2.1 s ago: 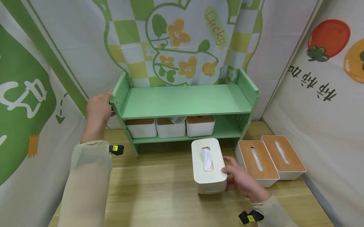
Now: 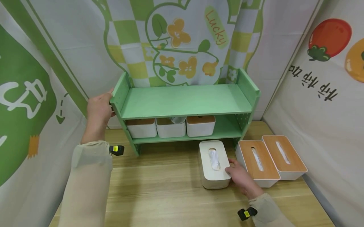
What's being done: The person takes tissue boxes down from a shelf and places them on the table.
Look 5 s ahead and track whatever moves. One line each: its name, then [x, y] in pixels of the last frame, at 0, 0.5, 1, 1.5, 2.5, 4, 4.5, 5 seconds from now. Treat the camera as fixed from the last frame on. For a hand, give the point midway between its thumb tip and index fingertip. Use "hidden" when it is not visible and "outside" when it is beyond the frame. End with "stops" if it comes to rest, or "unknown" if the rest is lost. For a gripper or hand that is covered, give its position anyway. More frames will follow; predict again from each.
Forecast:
cream tissue box: [214, 164] [214, 164] [214, 164] [218, 163] [222, 163] [230, 162] stops
right hand: [221, 162] [210, 171] [210, 177] [211, 177] [217, 177] [245, 129] [253, 98] [250, 88]

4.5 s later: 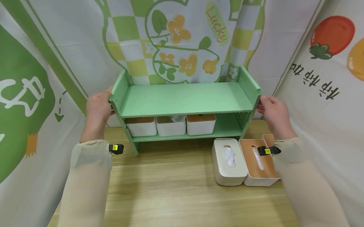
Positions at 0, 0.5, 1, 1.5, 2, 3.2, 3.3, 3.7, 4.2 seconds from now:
left hand: [110, 90] [109, 89] [109, 89] [106, 99] [182, 133] [211, 129] [211, 131] [212, 133] [212, 138]
right hand: [254, 97] [251, 87] [250, 87] [250, 85] [250, 84] [252, 82] stops

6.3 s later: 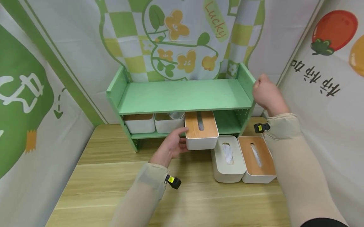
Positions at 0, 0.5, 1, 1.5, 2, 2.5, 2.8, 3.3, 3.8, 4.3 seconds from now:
white tissue box with orange wooden lid: [201, 129] [202, 131] [201, 141] [193, 153] [187, 161] [186, 164] [187, 165] [189, 164] [196, 162] [201, 161]
left hand: [183, 129] [183, 130] [181, 141] [174, 153] [169, 160] [169, 163] [170, 165] [172, 164] [178, 161] [183, 160]

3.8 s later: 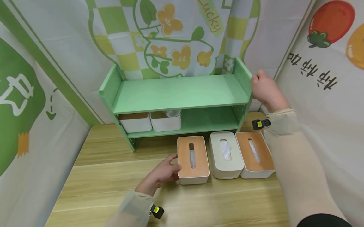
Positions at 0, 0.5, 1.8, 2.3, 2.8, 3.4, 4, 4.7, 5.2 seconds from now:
white tissue box with orange wooden lid: [193, 160] [198, 159] stops
left hand: [176, 159] [180, 158] [183, 159] [179, 153] [175, 136] [176, 123] [175, 125] [178, 129] [177, 132]

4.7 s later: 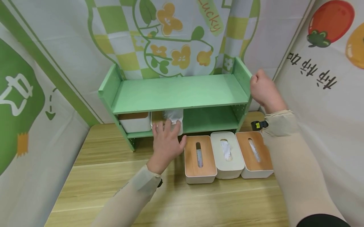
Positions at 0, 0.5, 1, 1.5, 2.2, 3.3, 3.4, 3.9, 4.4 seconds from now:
bamboo-lid tissue box with protruding tissue: [167, 122] [167, 123] [167, 125] [167, 125] [167, 126] [166, 129] [166, 130] [166, 132] [164, 138]
left hand: [177, 128] [177, 132] [177, 136] [177, 137] [144, 130] [147, 129] [146, 130] [146, 132] [144, 139]

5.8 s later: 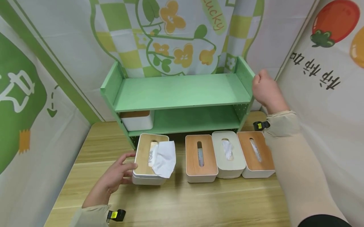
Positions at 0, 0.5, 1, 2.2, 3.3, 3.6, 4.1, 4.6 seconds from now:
bamboo-lid tissue box with protruding tissue: [152, 158] [153, 162] [151, 162] [169, 161] stops
left hand: [134, 158] [135, 162] [133, 163] [150, 160] [147, 133] [144, 126] [148, 127] [149, 130]

